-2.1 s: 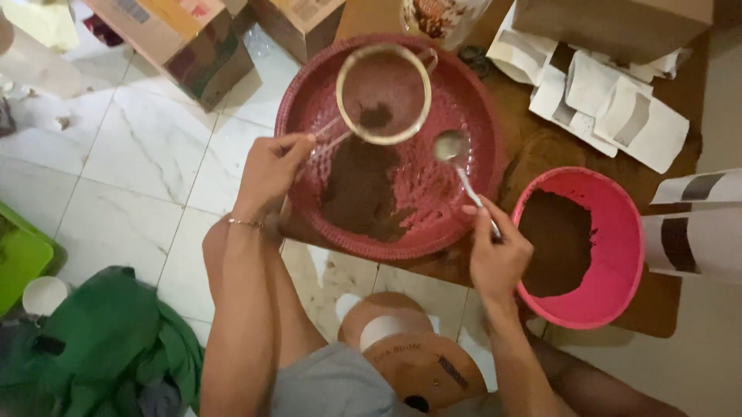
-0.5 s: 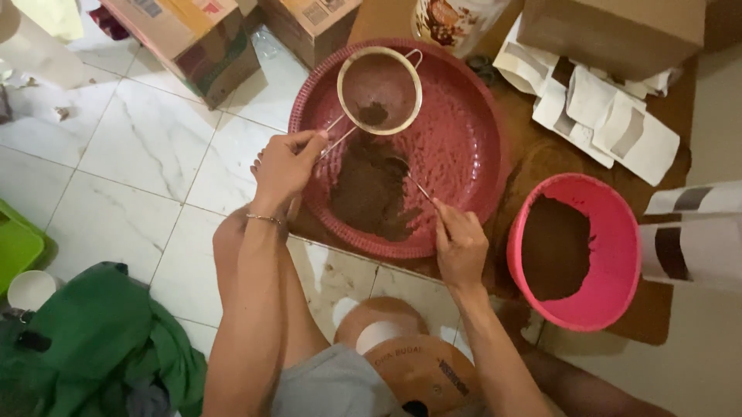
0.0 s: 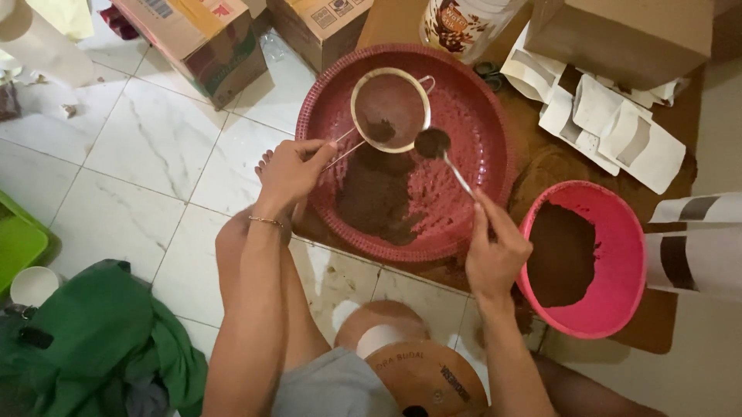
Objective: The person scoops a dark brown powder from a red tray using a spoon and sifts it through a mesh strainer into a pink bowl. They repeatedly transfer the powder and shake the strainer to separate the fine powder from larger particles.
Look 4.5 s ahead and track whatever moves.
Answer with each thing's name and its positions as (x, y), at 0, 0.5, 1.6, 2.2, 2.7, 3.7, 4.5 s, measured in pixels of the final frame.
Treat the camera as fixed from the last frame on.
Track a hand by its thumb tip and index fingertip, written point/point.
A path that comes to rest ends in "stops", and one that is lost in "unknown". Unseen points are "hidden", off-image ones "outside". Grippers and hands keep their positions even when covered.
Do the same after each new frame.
metal mesh strainer: (390, 110) (399, 116) (377, 68) (377, 70) (370, 72) (376, 69) (389, 76)
metal spoon: (452, 169) (458, 127) (424, 133) (411, 139) (403, 137) (372, 141) (426, 130)
left hand: (329, 147)/(337, 154) (330, 149)/(337, 164) (325, 124)/(325, 122) (325, 127)/(324, 124) (315, 128)/(321, 127) (324, 128)/(324, 127) (329, 133)/(332, 132)
right hand: (479, 205)/(474, 190) (491, 168)/(482, 154) (444, 156)/(434, 142) (429, 162)/(422, 153) (422, 156)/(415, 148) (397, 161)/(389, 154) (449, 151)/(442, 141)

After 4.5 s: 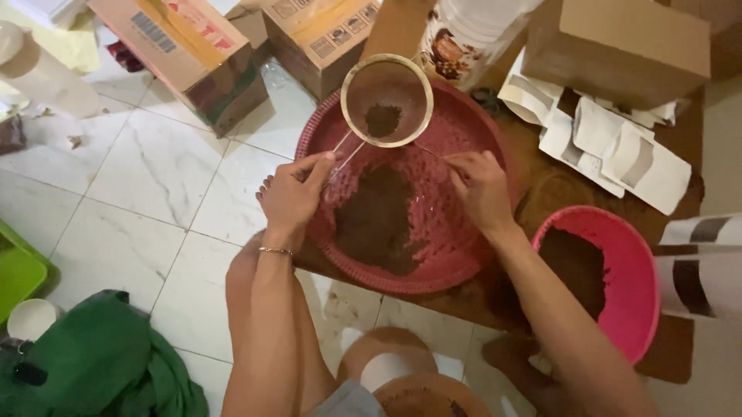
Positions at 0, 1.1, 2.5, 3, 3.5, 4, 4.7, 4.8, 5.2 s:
metal mesh strainer: (387, 101) (394, 101) (405, 119) stops
metal spoon: (425, 151) (440, 225) (481, 247) (428, 279) (419, 283) (427, 259) (449, 274) (430, 271) (416, 252)
left hand: (329, 159)/(332, 157) (336, 159)/(340, 160) (343, 169)/(354, 169) (344, 167)/(355, 170) (343, 171)/(351, 188) (339, 169)/(350, 169) stops
right hand: (450, 171)/(443, 162) (469, 253)/(462, 244) (501, 277)/(498, 268) (454, 311)/(446, 303) (449, 315)/(443, 305) (457, 287)/(451, 277) (469, 311)/(471, 296) (451, 318)/(459, 295) (450, 378)/(462, 334)

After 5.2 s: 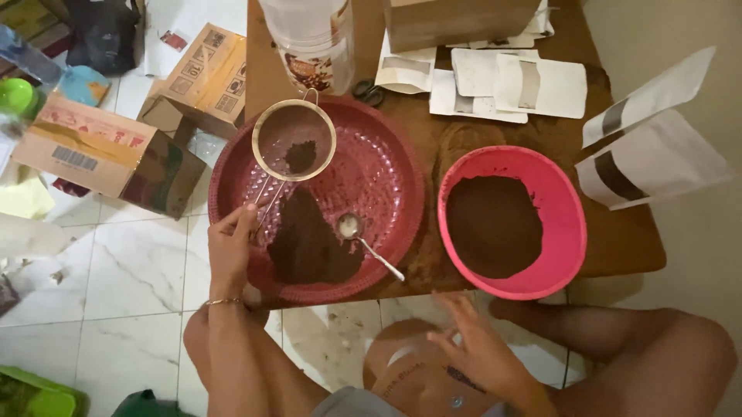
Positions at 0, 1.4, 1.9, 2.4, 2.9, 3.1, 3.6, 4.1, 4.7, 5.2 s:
metal mesh strainer: (293, 140) (533, 194) (524, 199) (533, 203) (528, 214) (521, 213) (545, 201) (525, 209) (516, 210) (501, 196)
left hand: (252, 207)/(265, 203) (486, 258)/(481, 240) (430, 231)/(421, 242) (207, 207)/(222, 184) (356, 142)/(359, 128) (414, 222)/(417, 187) (488, 268)/(457, 242) (470, 232)/(464, 267) (449, 229)/(442, 267) (442, 220)/(436, 258)
right hand: (432, 339)/(432, 296) (557, 167)/(560, 194) (564, 168)/(584, 198) (578, 175)/(579, 203) (575, 184)/(565, 207) (571, 184)/(556, 205) (573, 160)/(582, 193) (571, 178)/(555, 206) (566, 188)/(565, 196) (564, 191)/(567, 190)

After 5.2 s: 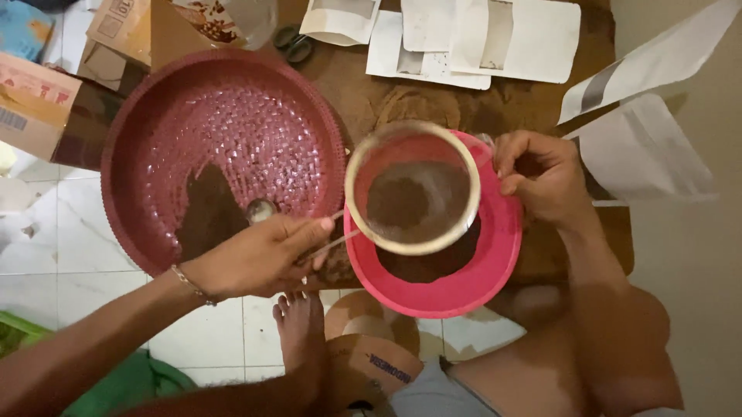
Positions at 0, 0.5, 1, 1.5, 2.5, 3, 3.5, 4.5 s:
metal mesh strainer: (413, 188) (406, 189) (416, 208) (436, 206) (506, 172) (510, 181) (511, 154) (521, 177)
left hand: (329, 220)/(318, 267) (310, 223)/(293, 274) (313, 229)/(293, 279) (337, 225)/(310, 280) (392, 203)/(351, 247) (395, 204)/(360, 246) (404, 191)/(372, 237) (404, 189)/(378, 240)
right hand: (491, 186)/(505, 179) (496, 191)/(501, 181) (472, 188)/(501, 185) (525, 186)/(532, 176) (587, 168)/(596, 164) (577, 160)/(587, 154) (624, 170)/(601, 159) (638, 139)/(587, 151)

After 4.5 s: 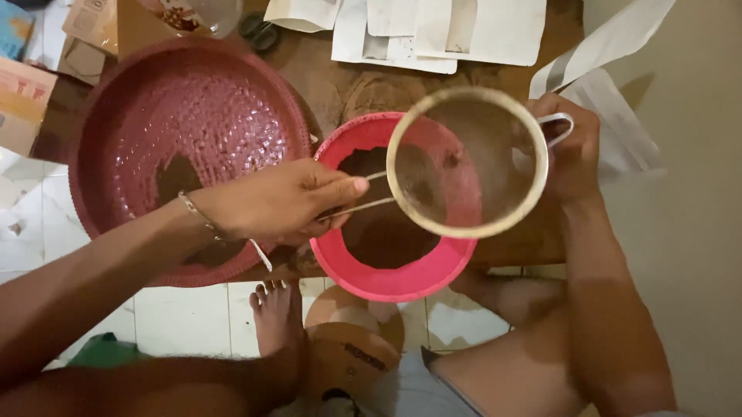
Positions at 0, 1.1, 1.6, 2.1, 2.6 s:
metal mesh strainer: (467, 162) (390, 162) (392, 177) (271, 133) (108, 252)
left hand: (358, 177)/(333, 227) (309, 180)/(276, 226) (297, 193)/(263, 242) (185, 204)/(181, 254) (141, 332)/(154, 340)
right hand: (575, 124)/(537, 140) (506, 147)/(491, 153) (470, 133)/(472, 149) (461, 185)/(461, 189) (285, 286)/(309, 228)

